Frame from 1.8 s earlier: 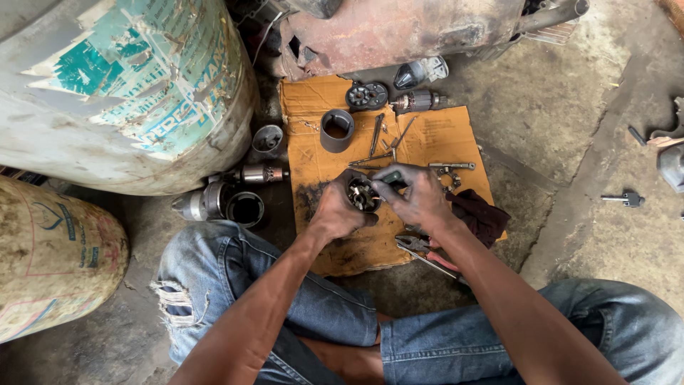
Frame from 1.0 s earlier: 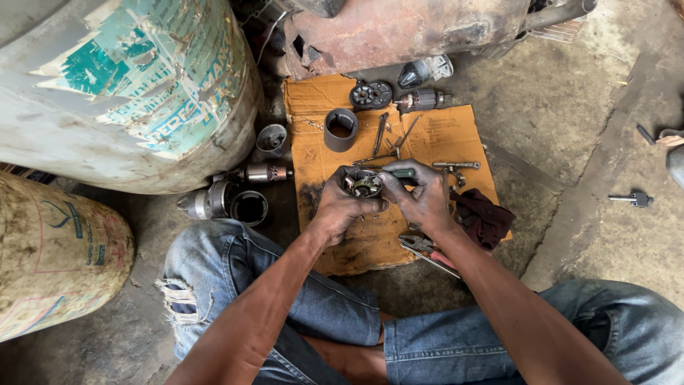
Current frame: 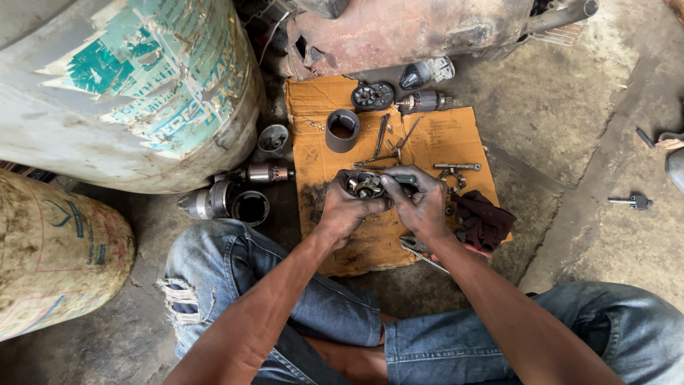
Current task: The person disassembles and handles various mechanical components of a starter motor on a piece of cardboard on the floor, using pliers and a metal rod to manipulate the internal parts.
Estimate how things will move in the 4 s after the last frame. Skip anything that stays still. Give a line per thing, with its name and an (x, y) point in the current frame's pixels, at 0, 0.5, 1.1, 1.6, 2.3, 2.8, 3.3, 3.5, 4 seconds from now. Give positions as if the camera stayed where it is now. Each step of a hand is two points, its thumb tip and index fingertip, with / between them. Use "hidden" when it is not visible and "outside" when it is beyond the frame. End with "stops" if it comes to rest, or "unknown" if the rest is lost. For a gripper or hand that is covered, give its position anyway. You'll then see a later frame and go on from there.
left hand: (387, 205)/(372, 181) (384, 207)/(363, 181) (381, 207)/(348, 174) (382, 203)/(356, 176) (383, 204)/(358, 176) (384, 210)/(367, 170) (379, 218)/(359, 167) (378, 220)/(368, 175) (377, 219)/(357, 167)
right hand: (386, 179)/(387, 173) (382, 186)/(383, 177) (385, 178)/(389, 174) (382, 182)/(383, 176) (382, 179)/(383, 172) (382, 188)/(386, 180) (393, 190)/(380, 174) (376, 204)/(382, 195) (381, 195)/(394, 204)

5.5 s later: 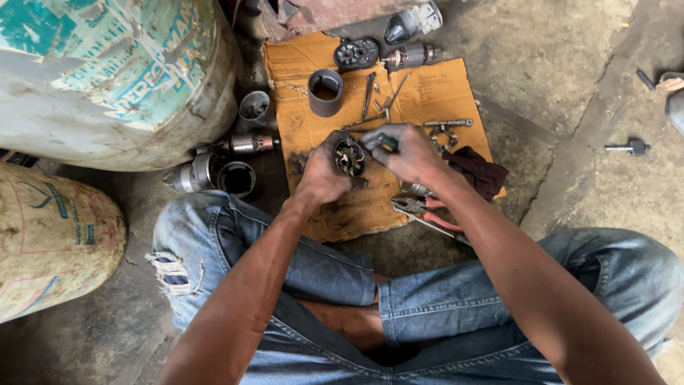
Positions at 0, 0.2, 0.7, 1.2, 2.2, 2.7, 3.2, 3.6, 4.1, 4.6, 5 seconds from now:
round metal motor end cap with brush holder: (348, 158) (350, 160) (350, 160) (351, 162) (350, 164) (351, 165) (351, 167) (353, 168) (348, 166) (354, 173) (352, 174)
green-handled screwdriver: (382, 141) (376, 149) (374, 154) (375, 150) (359, 162) (363, 161) (358, 165) (360, 167) (358, 166) (366, 175) (368, 174)
left hand: (365, 187)/(347, 137) (365, 189)/(355, 143) (365, 190)/(354, 141) (364, 192)/(351, 139) (351, 191)/(356, 149) (365, 196)/(358, 153) (367, 205)/(361, 160) (365, 203)/(361, 163) (358, 201)/(357, 153) (364, 208)/(366, 163) (356, 210)/(370, 168)
right hand: (370, 155)/(361, 143) (365, 166)/(369, 161) (365, 171)/(360, 161) (368, 164)/(365, 162) (368, 176)/(362, 154) (374, 174)/(367, 156) (374, 182)/(374, 171) (372, 183)/(373, 168) (369, 179)/(368, 167) (367, 184)/(350, 174) (372, 179)/(360, 181)

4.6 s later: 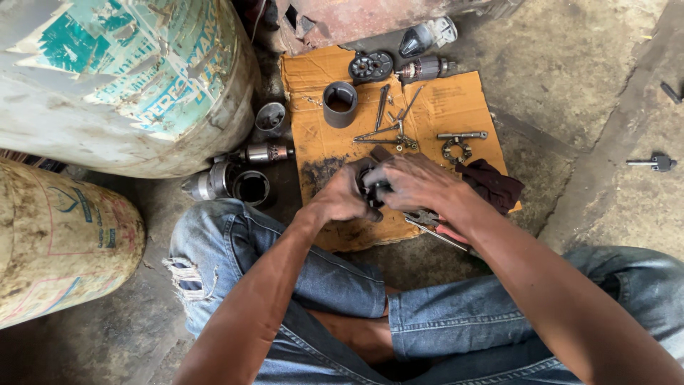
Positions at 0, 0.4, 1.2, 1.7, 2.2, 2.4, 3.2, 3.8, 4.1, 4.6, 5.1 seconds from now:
round metal motor end cap with brush holder: (370, 185) (367, 187) (363, 185) (360, 178) (354, 173) (356, 177) (354, 168) (357, 172) stops
green-handled screwdriver: (382, 187) (384, 187) (389, 186) (386, 182) (389, 176) (388, 176) (401, 150) (385, 177) (392, 170) (387, 175) (386, 172)
left hand: (379, 220)/(382, 176) (371, 222)/(386, 180) (360, 222)/(368, 163) (356, 214)/(367, 160) (355, 210)/(365, 157) (354, 214)/(371, 165) (363, 197)/(361, 147) (359, 200)/(358, 145) (369, 201)/(359, 151) (363, 197)/(357, 149) (356, 199)/(358, 151)
right hand: (383, 197)/(366, 186) (387, 192)/(375, 194) (390, 203)/(374, 194) (371, 208)/(365, 187) (367, 203)/(363, 184) (370, 207)/(367, 189) (390, 157)/(383, 157) (372, 191)/(368, 181) (377, 182)/(374, 175) (378, 188)/(372, 175) (375, 183)/(369, 175)

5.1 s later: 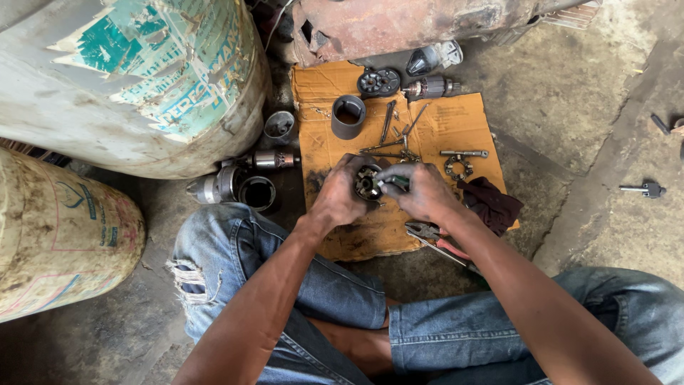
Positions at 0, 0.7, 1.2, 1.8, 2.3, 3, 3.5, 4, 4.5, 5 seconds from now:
green-handled screwdriver: (395, 183) (384, 186) (381, 190) (384, 190) (398, 192) stops
left hand: (365, 208)/(369, 161) (360, 212)/(372, 163) (359, 213)/(371, 165) (371, 212)/(382, 172) (385, 213)/(383, 168) (373, 217)/(372, 166) (372, 212)/(370, 159) (372, 213)/(362, 155) (376, 218)/(363, 160) (376, 218)/(366, 159)
right hand: (384, 193)/(378, 185) (383, 193)/(385, 187) (390, 201)/(391, 191) (394, 199)/(397, 188) (406, 200)/(386, 192) (378, 201)/(382, 193) (386, 201)/(380, 193) (383, 194)/(375, 187) (381, 201)/(378, 192) (383, 200)/(379, 184)

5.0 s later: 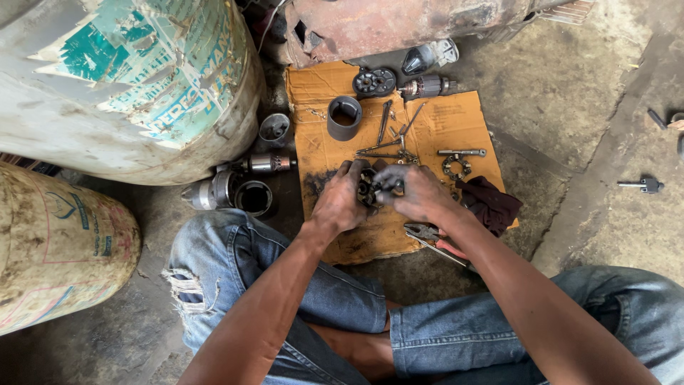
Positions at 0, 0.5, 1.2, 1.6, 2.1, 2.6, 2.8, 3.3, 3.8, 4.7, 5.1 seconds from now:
green-handled screwdriver: (393, 186) (401, 175) (391, 179) (385, 183) (382, 185) (386, 188) (386, 188) (397, 179) (395, 188) (395, 185) (388, 181)
left hand: (373, 218)/(362, 159) (360, 212)/(365, 160) (360, 218)/(373, 163) (367, 217)/(374, 170) (364, 214)/(371, 170) (361, 206)/(366, 161) (378, 204)/(374, 162) (375, 205)/(366, 159) (383, 213)/(374, 168) (370, 209)/(362, 159) (364, 209)/(369, 160)
right hand: (381, 200)/(376, 183) (387, 181)/(381, 177) (378, 195)/(381, 184) (378, 202)/(384, 192) (381, 201)/(382, 193) (390, 197)/(375, 190) (388, 194)/(375, 191) (382, 187)/(369, 175) (385, 206)/(374, 193) (383, 200)/(377, 187) (372, 196)/(373, 186)

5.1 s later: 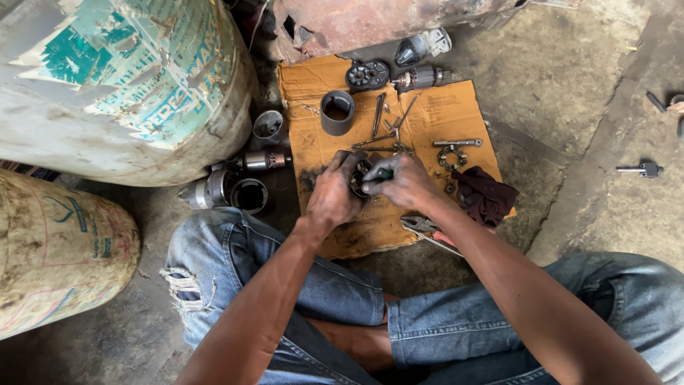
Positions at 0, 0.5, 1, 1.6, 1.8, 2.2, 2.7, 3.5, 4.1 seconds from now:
round metal motor end cap with brush holder: (362, 180) (365, 187) (363, 190) (366, 191) (367, 195) (364, 189) stops
left hand: (357, 204)/(361, 154) (355, 207)/(372, 156) (351, 204)/(357, 160) (357, 213)/(368, 169) (356, 213)/(367, 166) (351, 206)/(365, 164) (352, 207)/(364, 157) (358, 206)/(363, 160) (347, 207)/(359, 161)
right hand: (365, 191)/(366, 181) (369, 191)/(369, 181) (375, 197)/(371, 188) (372, 199)/(381, 186) (375, 199)/(382, 190) (372, 197)/(377, 180) (374, 188)/(380, 171) stops

